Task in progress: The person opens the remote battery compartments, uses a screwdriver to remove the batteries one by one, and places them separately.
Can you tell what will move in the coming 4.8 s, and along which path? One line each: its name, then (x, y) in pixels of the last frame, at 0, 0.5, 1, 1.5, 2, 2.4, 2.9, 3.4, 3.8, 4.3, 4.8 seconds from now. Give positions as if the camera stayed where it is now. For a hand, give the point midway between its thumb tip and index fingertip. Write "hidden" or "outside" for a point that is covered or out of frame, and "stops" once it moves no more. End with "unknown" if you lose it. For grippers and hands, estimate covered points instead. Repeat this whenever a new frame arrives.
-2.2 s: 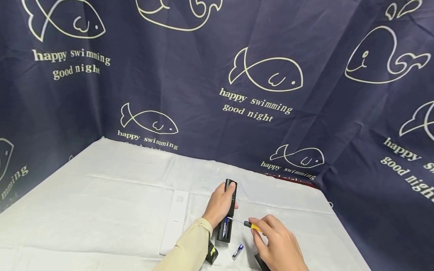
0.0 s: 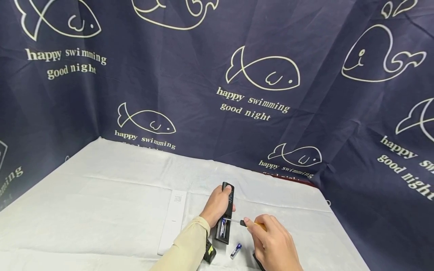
yellow-handled screwdriver: (247, 224) (248, 224) (249, 225) (247, 224) (246, 226) (247, 228) (249, 229) (249, 229) (250, 228) (253, 230) (256, 231)

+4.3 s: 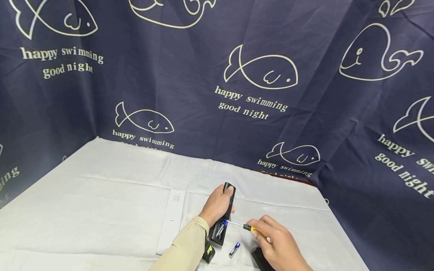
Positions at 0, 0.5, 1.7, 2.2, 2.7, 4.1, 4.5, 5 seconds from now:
yellow-handled screwdriver: (252, 229) (254, 230) (257, 236) (256, 236) (255, 238) (271, 230) (274, 233) (271, 241)
blue and silver battery: (222, 229) (223, 230) (227, 257) stops
right hand: (254, 230) (255, 232) (257, 237) (256, 237) (255, 239) (273, 231) (277, 236) (279, 239)

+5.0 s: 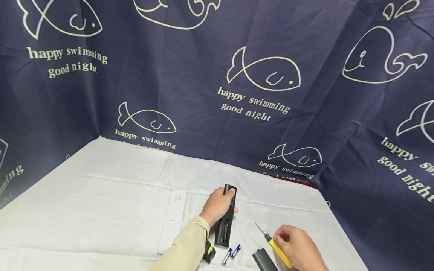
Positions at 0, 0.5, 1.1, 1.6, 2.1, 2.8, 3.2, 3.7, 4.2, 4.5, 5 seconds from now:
black remote control: (227, 216) (228, 216) (229, 218) (230, 221) (230, 223) stops
white remote control: (172, 221) (172, 221) (172, 221) (172, 221) (172, 221) (172, 221) (172, 221) (172, 221) (172, 221) (172, 221) (177, 231)
left hand: (237, 193) (238, 193) (236, 198) (235, 201) (233, 199) (236, 198) (239, 201) (223, 202) (196, 199) (181, 196) (181, 201)

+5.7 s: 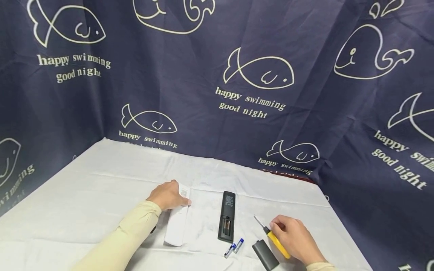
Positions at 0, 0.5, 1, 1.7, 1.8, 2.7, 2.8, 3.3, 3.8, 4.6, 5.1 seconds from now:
white remote control: (178, 215) (177, 215) (180, 210) (202, 201) (203, 200) (192, 193) (192, 193) (192, 191) (195, 193) stops
left hand: (187, 201) (190, 200) (195, 191) (214, 184) (214, 185) (214, 184) (214, 183) (217, 183) (219, 184) (217, 183) (215, 181)
right hand: (275, 227) (267, 226) (252, 222) (222, 217) (219, 215) (209, 208) (210, 208) (211, 210) (212, 210) stops

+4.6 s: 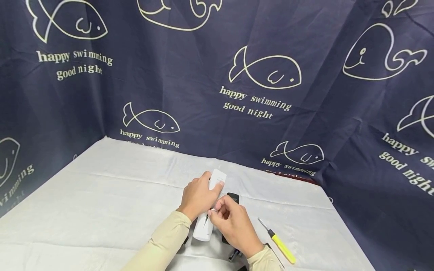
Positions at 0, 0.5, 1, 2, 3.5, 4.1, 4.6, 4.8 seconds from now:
white remote control: (209, 205) (208, 203) (207, 201) (206, 195) stops
white battery cover: (210, 221) (213, 218) (219, 214) (209, 262) stops
left hand: (221, 185) (219, 183) (216, 180) (211, 175) stops
right hand: (217, 214) (220, 212) (226, 210) (209, 252) (228, 237) (266, 224) (282, 235) (282, 238)

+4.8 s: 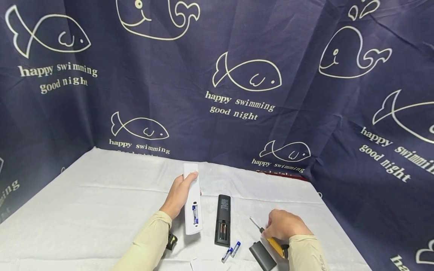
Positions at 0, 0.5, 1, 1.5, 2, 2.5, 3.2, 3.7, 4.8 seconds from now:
yellow-handled screwdriver: (267, 236) (266, 236) (265, 230) (255, 219) (246, 215) (240, 216) (223, 221) (221, 223) (218, 224)
right hand: (271, 234) (272, 238) (268, 231) (258, 223) (246, 217) (238, 219) (219, 224) (218, 227) (216, 230)

